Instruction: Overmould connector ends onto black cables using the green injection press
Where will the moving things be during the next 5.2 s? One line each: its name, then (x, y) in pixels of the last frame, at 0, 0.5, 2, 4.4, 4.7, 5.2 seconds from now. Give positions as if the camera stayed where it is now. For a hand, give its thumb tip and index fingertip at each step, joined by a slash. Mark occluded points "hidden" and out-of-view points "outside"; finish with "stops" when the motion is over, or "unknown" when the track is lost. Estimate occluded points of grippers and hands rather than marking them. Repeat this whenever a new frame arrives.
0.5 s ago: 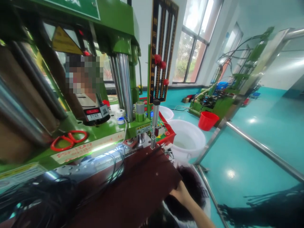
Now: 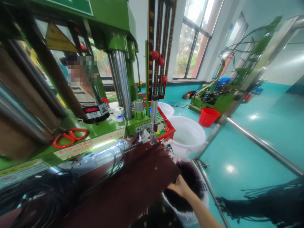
right hand: (166, 184)/(167, 170) (174, 180)/(168, 167) (130, 213)/(119, 208) (150, 171)/(145, 165) (152, 167)/(147, 162) (150, 173)/(145, 167)

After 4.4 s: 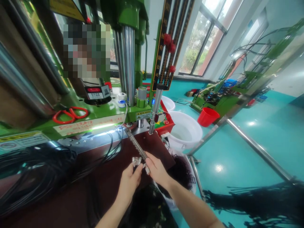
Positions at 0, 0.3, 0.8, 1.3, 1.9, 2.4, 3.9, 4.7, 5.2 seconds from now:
black cable bunch with connector ends: hidden (134, 175) (134, 179) (131, 180) (130, 183) (128, 186) (129, 189) (126, 190) (125, 191)
slotted metal fixture bar: (138, 147) (139, 146) (135, 150) (136, 149) (132, 152) (131, 154) (125, 161) (128, 161) (126, 164)
right hand: (147, 158)/(142, 152) (149, 155)/(144, 150) (146, 159)/(141, 153) (146, 158)/(141, 153) (144, 161)/(140, 155) (145, 162)/(139, 157) (143, 168)/(136, 161) (143, 165)/(137, 162) (142, 169)/(136, 163)

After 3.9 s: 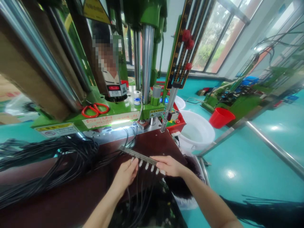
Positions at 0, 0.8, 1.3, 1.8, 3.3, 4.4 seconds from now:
black cable bunch with connector ends: (144, 182) (142, 183) (141, 184) (149, 173) (142, 157) (142, 157)
slotted metal fixture bar: (140, 156) (142, 157) (140, 159) (155, 152) (140, 138) (140, 139)
left hand: (139, 158)/(136, 169) (131, 157)/(128, 165) (131, 158)/(128, 165) (127, 153)/(128, 152) (121, 150)/(122, 149) (121, 151)/(122, 150)
right hand: (156, 164)/(150, 157) (157, 162)/(150, 158) (156, 165)/(149, 159) (167, 159)/(162, 156) (153, 131)/(150, 132) (153, 132)/(149, 133)

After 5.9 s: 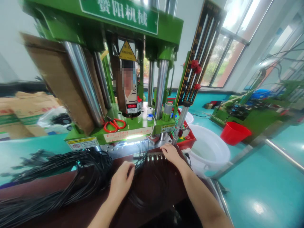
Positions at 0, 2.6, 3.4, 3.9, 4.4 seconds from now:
black cable bunch with connector ends: (141, 157) (140, 165) (141, 161) (141, 156) (145, 164)
slotted metal fixture bar: (150, 155) (152, 161) stops
left hand: (134, 168)/(135, 167) (139, 151)/(138, 150) (141, 149)/(141, 145) (139, 146)/(140, 141) (146, 153)/(147, 155)
right hand: (164, 148)/(160, 149) (154, 157)/(154, 162) unknown

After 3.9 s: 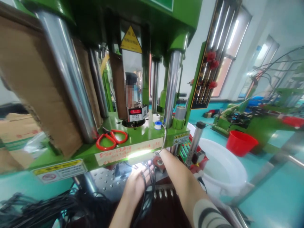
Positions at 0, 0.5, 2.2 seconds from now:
black cable bunch with connector ends: (149, 182) (155, 195) hidden
black cable bunch with connector ends: (164, 206) (164, 206) (167, 223)
slotted metal fixture bar: hidden (142, 163) (160, 178)
left hand: (143, 166)/(144, 159) (154, 176)/(157, 181) outside

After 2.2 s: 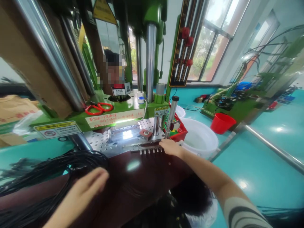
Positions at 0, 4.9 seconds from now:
black cable bunch with connector ends: (150, 168) (133, 145)
left hand: (117, 179)/(116, 183) (126, 130)/(127, 130)
right hand: (165, 148)/(160, 147) (130, 131)/(131, 131)

